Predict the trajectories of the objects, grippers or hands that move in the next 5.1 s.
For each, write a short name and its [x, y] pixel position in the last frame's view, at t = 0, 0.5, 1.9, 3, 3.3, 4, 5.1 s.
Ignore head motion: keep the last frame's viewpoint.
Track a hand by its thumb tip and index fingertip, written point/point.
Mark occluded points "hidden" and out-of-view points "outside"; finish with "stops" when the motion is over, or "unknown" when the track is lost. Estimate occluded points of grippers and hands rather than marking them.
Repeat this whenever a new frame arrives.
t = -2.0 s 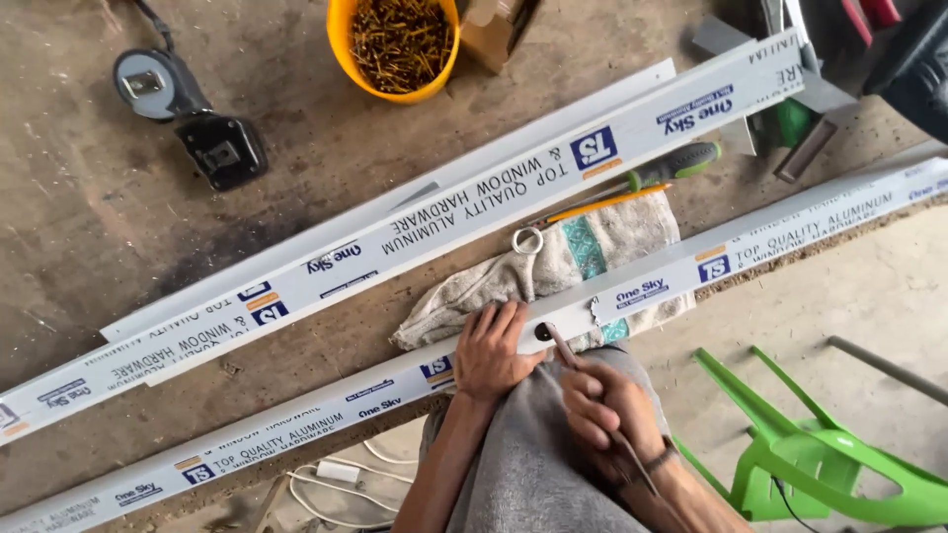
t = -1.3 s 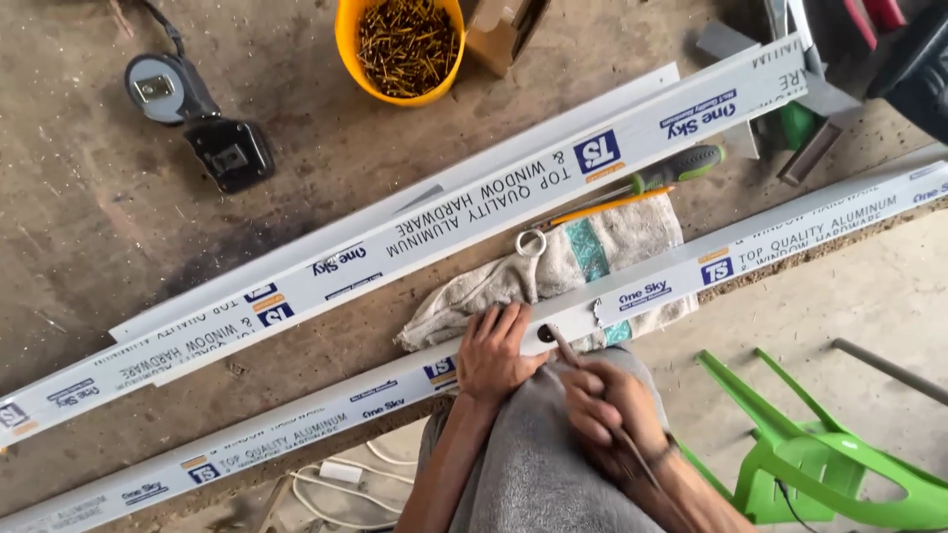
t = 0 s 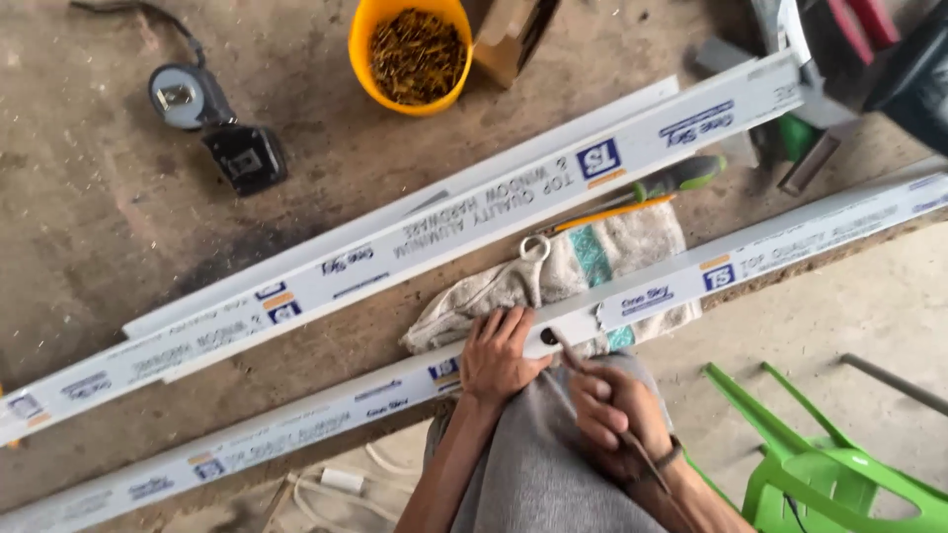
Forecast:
metal hand file: [610, 413] [605, 415] [592, 409] [587, 420] [589, 408] [589, 408] [696, 409]
left hand: [551, 343]/[532, 311] [555, 349]/[532, 312] [559, 357]/[532, 306] [562, 361]/[534, 309] [554, 352]/[526, 313] [556, 356]/[530, 306] [564, 360]/[530, 309]
right hand: [580, 361]/[603, 389] [575, 368]/[586, 389] [570, 389]/[569, 405] [559, 391]/[553, 403] [551, 369]/[552, 383] [557, 381]/[549, 393] [663, 382]/[651, 343]

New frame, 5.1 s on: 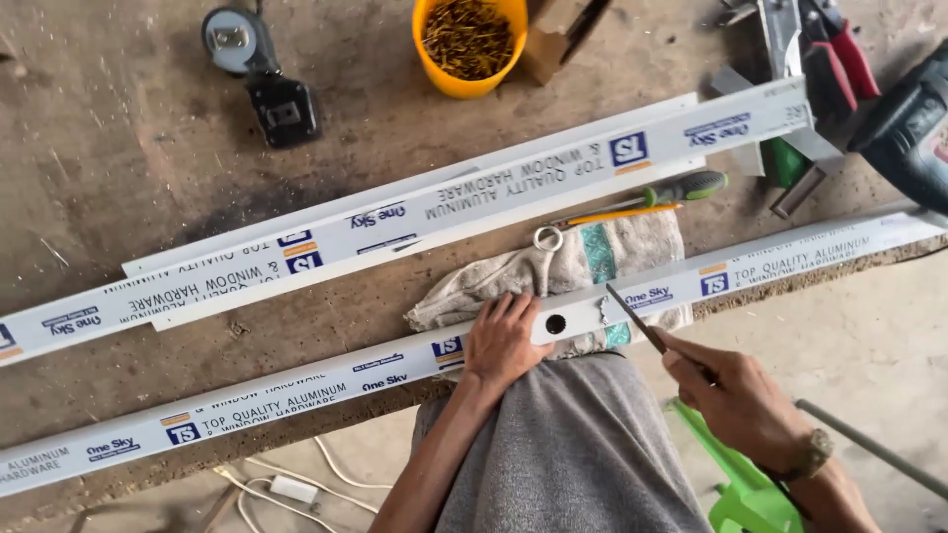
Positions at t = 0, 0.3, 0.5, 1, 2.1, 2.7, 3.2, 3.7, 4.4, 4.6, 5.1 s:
metal hand file: [699, 388] [717, 401] [694, 408] [624, 384] [617, 382] [630, 385] [621, 376] [619, 384] [600, 383] [602, 379] [605, 376]
right hand: [671, 360]/[659, 327] [694, 367]/[670, 351] [667, 388]/[652, 364] [591, 362]/[569, 337] [584, 356]/[576, 345] [602, 379]/[581, 349] [597, 361]/[578, 320] [596, 365]/[581, 357] [578, 338]/[582, 343] [583, 336]/[591, 353] [582, 336]/[589, 348]

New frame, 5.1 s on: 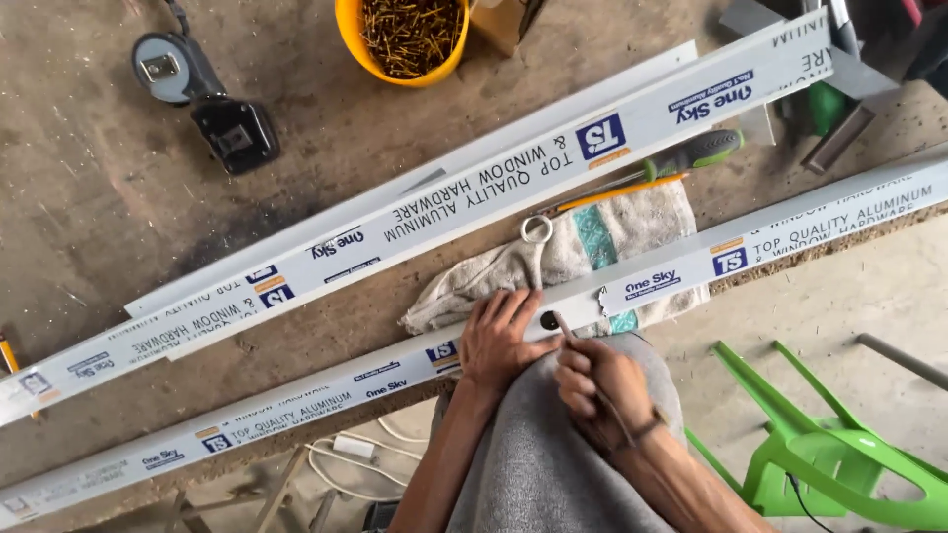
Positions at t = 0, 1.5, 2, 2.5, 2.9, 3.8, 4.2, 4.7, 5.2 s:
metal hand file: [595, 385] [597, 385] [598, 385] [588, 393] [603, 384] [625, 409] [671, 400] [652, 351] [632, 330]
left hand: [563, 334]/[538, 291] [565, 333]/[537, 293] [565, 340]/[536, 292] [561, 337]/[533, 292] [562, 338]/[533, 293] [561, 334]/[535, 295] [565, 337]/[537, 289] [563, 340]/[534, 289] [549, 346]/[529, 310]
right hand: [571, 341]/[577, 357] [574, 342]/[580, 353] [573, 341]/[584, 361] [564, 358]/[576, 382] [574, 341]/[580, 353] [591, 362]/[608, 385] [645, 396]/[621, 354] [646, 357]/[610, 338] [616, 358]/[610, 338]

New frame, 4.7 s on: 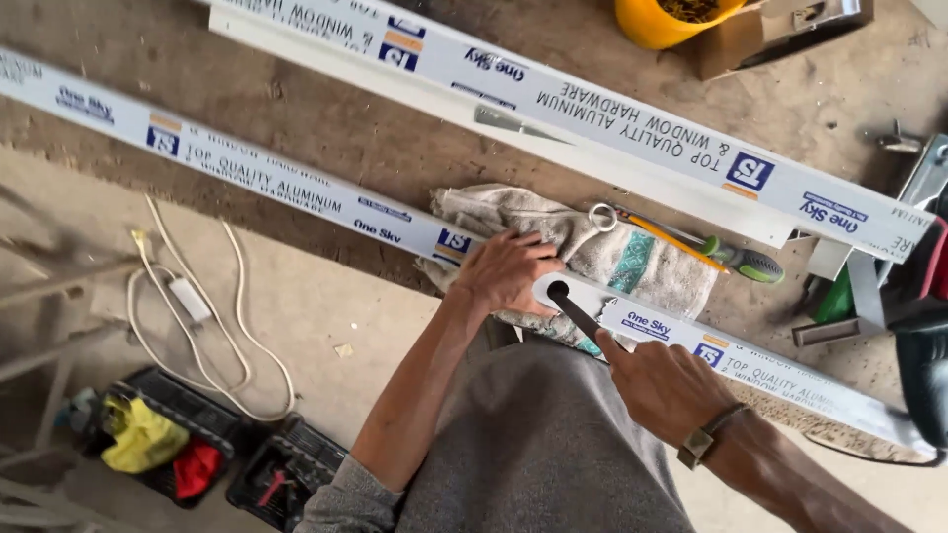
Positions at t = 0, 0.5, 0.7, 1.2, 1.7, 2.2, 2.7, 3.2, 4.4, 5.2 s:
metal hand file: [634, 367] [632, 341] [624, 342] [625, 334] [625, 339] [630, 345] [628, 345] [613, 349] stops
left hand: [553, 317]/[561, 263] [545, 310]/[553, 272] [548, 313]/[551, 278] [546, 313]/[552, 278] [548, 312]/[554, 277] [548, 312]/[557, 273] [547, 310]/[553, 277] stops
right hand: [627, 368]/[606, 337] [604, 352]/[598, 340] [592, 347]/[586, 332] [591, 338]/[598, 339] [589, 349]/[586, 339] [592, 340]/[582, 321] [591, 342]/[576, 322] [576, 338]/[571, 326] [576, 347]/[563, 321] [569, 336]/[563, 319]

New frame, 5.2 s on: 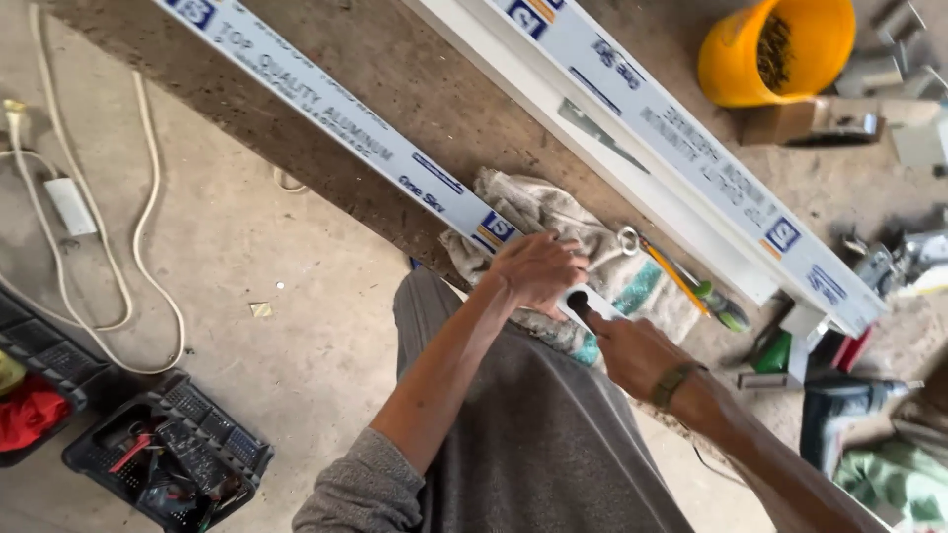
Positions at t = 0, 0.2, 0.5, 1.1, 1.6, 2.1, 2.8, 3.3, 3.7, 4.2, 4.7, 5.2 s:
metal hand file: [635, 363] [642, 365] [638, 367] [645, 371] [632, 372] [635, 375] [719, 419] [671, 421] [639, 376] [650, 361] [680, 404] [647, 366]
right hand: [601, 345]/[586, 327] [612, 361]/[588, 332] [601, 353]/[581, 327] [618, 367]/[591, 327] [607, 353]/[587, 332] [616, 360]/[596, 329] [697, 394]/[684, 345] [659, 394]/[640, 352] [627, 358]/[607, 322] [637, 359]/[610, 319] [662, 376]/[641, 340] [638, 356]/[611, 321]

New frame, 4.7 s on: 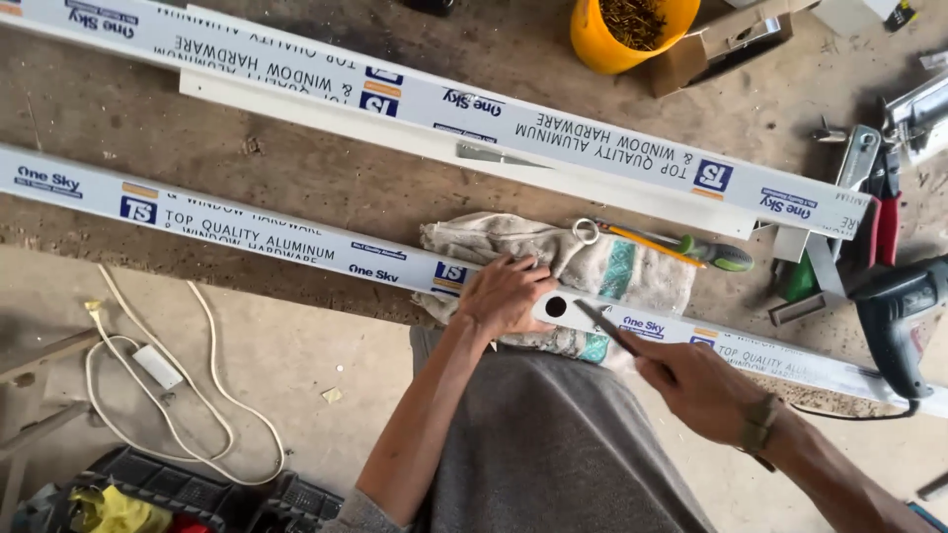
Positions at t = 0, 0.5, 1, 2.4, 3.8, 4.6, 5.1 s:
metal hand file: [671, 383] [639, 351] [641, 332] [582, 384] [577, 366] [580, 355] [566, 363]
right hand: [642, 362]/[616, 332] [624, 345]/[591, 318] [624, 341]/[591, 315] [581, 341]/[569, 315] [576, 327]/[562, 306] [580, 314]/[566, 299] [568, 322]/[561, 301]

